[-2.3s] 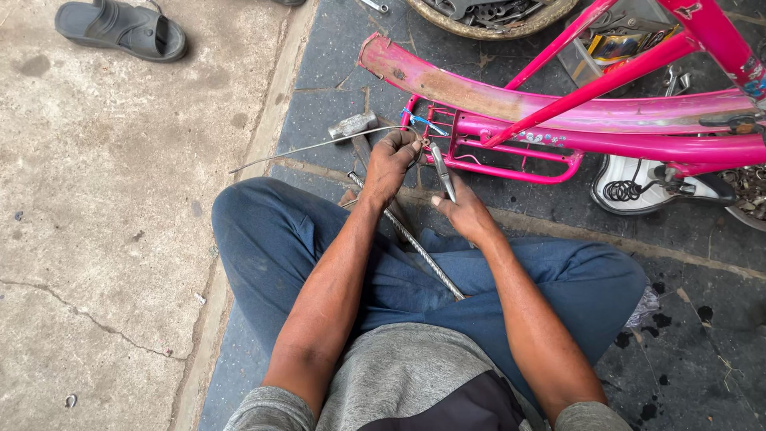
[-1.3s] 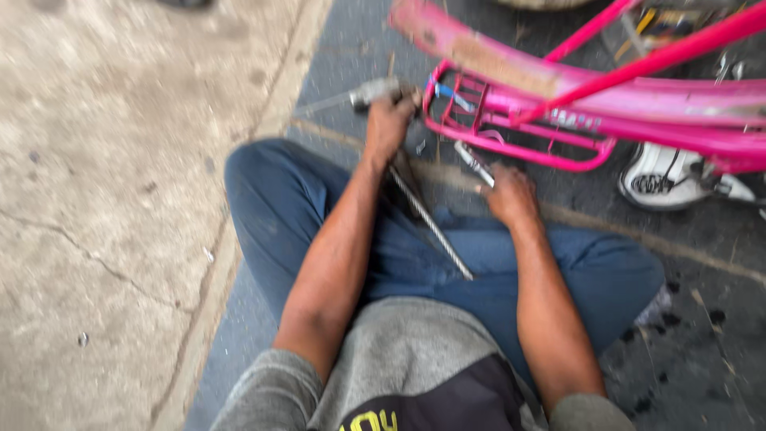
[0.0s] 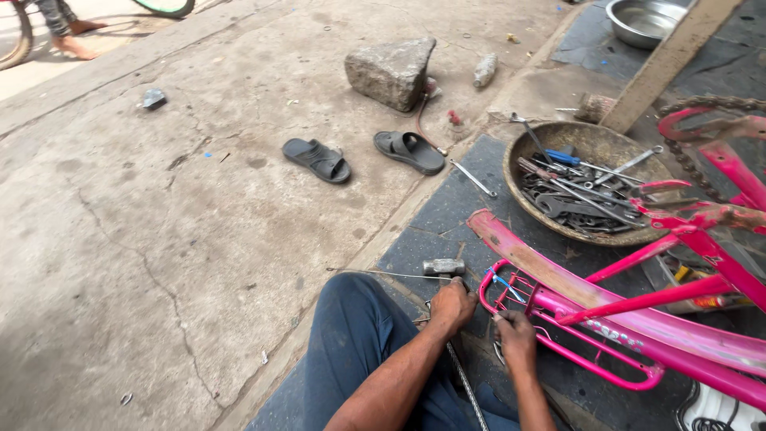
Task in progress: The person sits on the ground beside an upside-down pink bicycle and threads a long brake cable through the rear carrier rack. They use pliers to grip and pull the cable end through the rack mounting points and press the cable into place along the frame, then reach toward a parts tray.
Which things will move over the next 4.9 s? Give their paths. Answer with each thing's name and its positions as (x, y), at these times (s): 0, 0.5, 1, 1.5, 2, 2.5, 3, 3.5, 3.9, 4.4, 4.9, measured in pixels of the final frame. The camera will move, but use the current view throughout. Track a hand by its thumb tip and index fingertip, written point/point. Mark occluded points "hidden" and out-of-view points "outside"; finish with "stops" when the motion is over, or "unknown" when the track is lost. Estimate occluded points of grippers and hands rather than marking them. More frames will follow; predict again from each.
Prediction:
left hand: (477, 291)/(463, 286) (504, 309)/(499, 308) (501, 307)/(495, 309) (492, 299)/(487, 300) (499, 301)/(492, 303) (502, 303)/(497, 304) (502, 297)/(495, 300) (481, 296)/(463, 301) (479, 295)/(468, 298) (490, 293)/(491, 297) (490, 307)/(500, 305)
right hand: (494, 309)/(495, 310) (505, 307)/(504, 304) (498, 312)/(499, 309) (499, 313)/(497, 306) (504, 310)/(507, 307) (505, 309)/(505, 302) (510, 305)/(514, 304) (506, 310)/(508, 308) (509, 312)/(512, 307) (510, 312)/(512, 305) (511, 312)/(508, 302)

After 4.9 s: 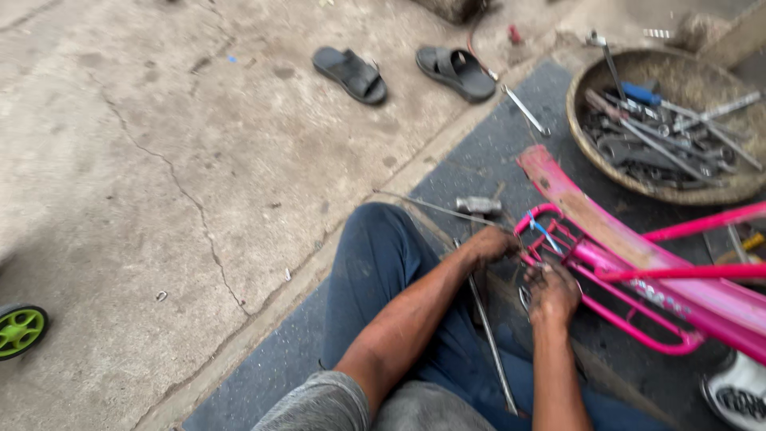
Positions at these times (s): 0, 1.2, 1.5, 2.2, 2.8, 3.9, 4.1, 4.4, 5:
thin bent metal wire with looped ends: (445, 211) (461, 210) (461, 211) (459, 207) (471, 176) stops
left hand: (526, 254)/(536, 253) (530, 252)/(533, 251) (527, 251)/(529, 250) (533, 238)/(531, 248) (554, 202)/(560, 199) (545, 198)/(551, 196) (544, 193)/(556, 197) (544, 187)/(559, 197) (556, 177)/(562, 194)
right hand: (546, 262)/(545, 251) (533, 255)/(532, 248) (533, 257)/(530, 250) (530, 252)/(529, 247) (525, 256)/(520, 252) (526, 259)/(521, 256) (530, 258)/(525, 256) (542, 242)/(528, 236) (522, 241)/(524, 227)

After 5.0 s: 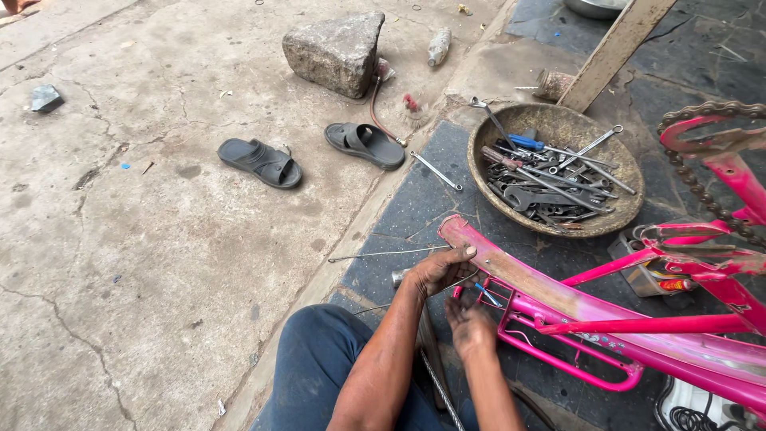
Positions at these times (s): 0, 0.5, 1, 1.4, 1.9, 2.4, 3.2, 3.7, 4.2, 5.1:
left hand: (476, 246)/(486, 258) (468, 226)/(488, 260) (470, 228)/(485, 259) (468, 230)/(483, 255) (468, 230)/(486, 259) (469, 232)/(486, 256) stops
right hand: (463, 304)/(462, 289) (501, 279)/(503, 272) (488, 258)/(492, 254) (489, 265)/(493, 261) (485, 264)/(492, 259) (487, 265)/(490, 258) (485, 262)/(494, 261) (487, 263)/(493, 260) (485, 258)/(496, 261) (497, 250)/(495, 262)

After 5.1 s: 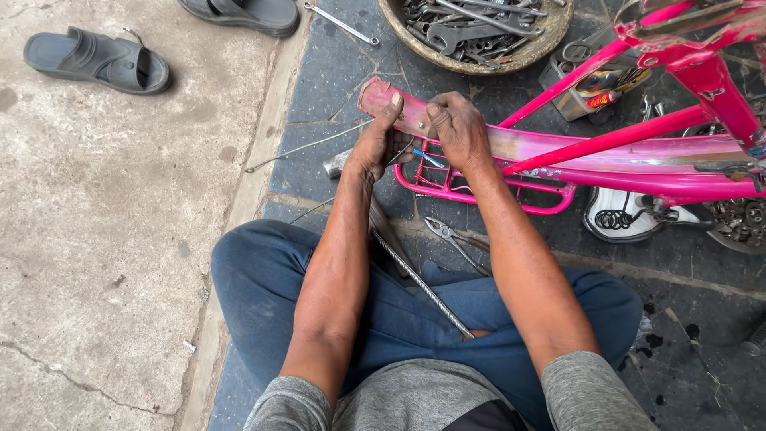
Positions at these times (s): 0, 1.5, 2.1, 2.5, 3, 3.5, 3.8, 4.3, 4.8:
thin bent metal wire with looped ends: (314, 144) (306, 155) (308, 147) (409, 42) (534, 3) outside outside outside (526, 122)
left hand: (393, 98)/(416, 120) (394, 149)/(366, 165) (295, 136)/(283, 127) (369, 106)/(360, 67) (462, 139)/(490, 98) (501, 125)/(471, 30) (531, 131)/outside (499, 138)/(488, 19) (353, 87)/(356, 91)
right hand: (430, 105)/(431, 121) (446, 167)/(450, 165) (455, 227)/(457, 220) (456, 222)/(457, 216) (459, 225)/(461, 217) (460, 229)/(460, 221) (460, 228)/(461, 221) (460, 227)/(461, 216) (462, 262)/(479, 237)

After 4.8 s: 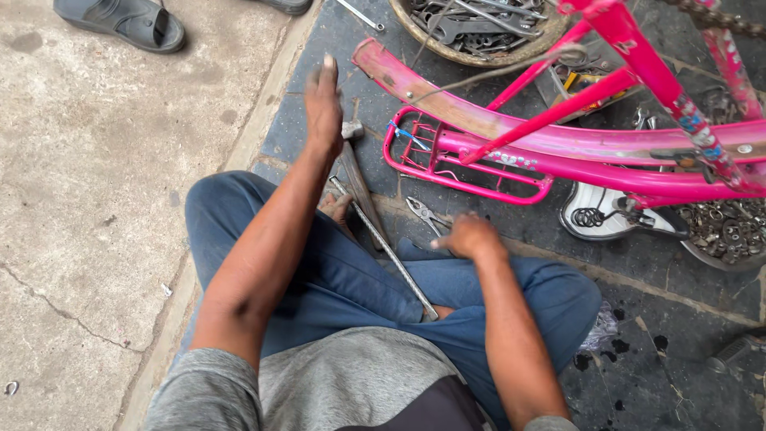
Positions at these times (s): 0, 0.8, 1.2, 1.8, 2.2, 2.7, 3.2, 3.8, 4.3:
metal pliers: (426, 215) (420, 215) (433, 116) (425, 83) (427, 74) (416, 73) (422, 81) (420, 77) (410, 76)
left hand: (342, 52)/(349, 62) (369, 77)/(393, 86) (374, 72)/(408, 86) (404, 107)/(408, 91) (402, 111)/(407, 88) (402, 111)/(407, 90) (401, 111)/(406, 95) (399, 108)/(404, 92) (398, 104)/(404, 93)
right hand: (437, 243)/(457, 223) (421, 219)/(423, 218) (470, 140)/(477, 128) (467, 80)/(471, 64) (467, 70)/(472, 45) (458, 60)/(455, 32) (471, 89)/(482, 85) (460, 65)/(461, 39) (454, 63)/(458, 47)

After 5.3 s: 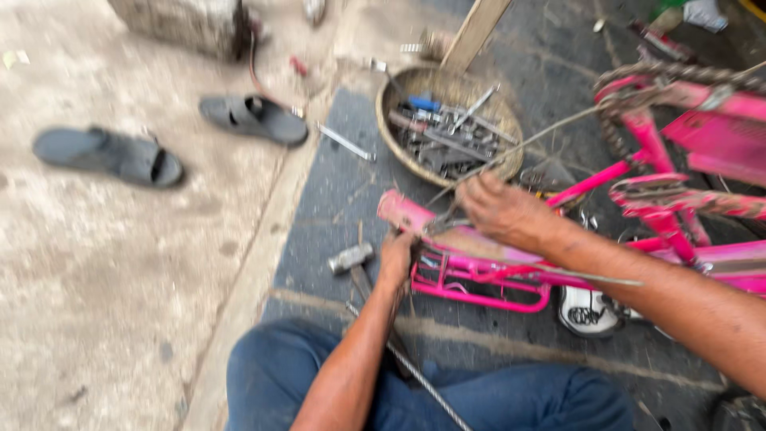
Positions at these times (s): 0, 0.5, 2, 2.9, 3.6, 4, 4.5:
right hand: (485, 211)/(470, 188) (485, 242)/(489, 238) (501, 223)/(502, 203) (485, 212)/(477, 194) (482, 215)/(471, 193) (484, 222)/(491, 213) (488, 225)/(490, 217)

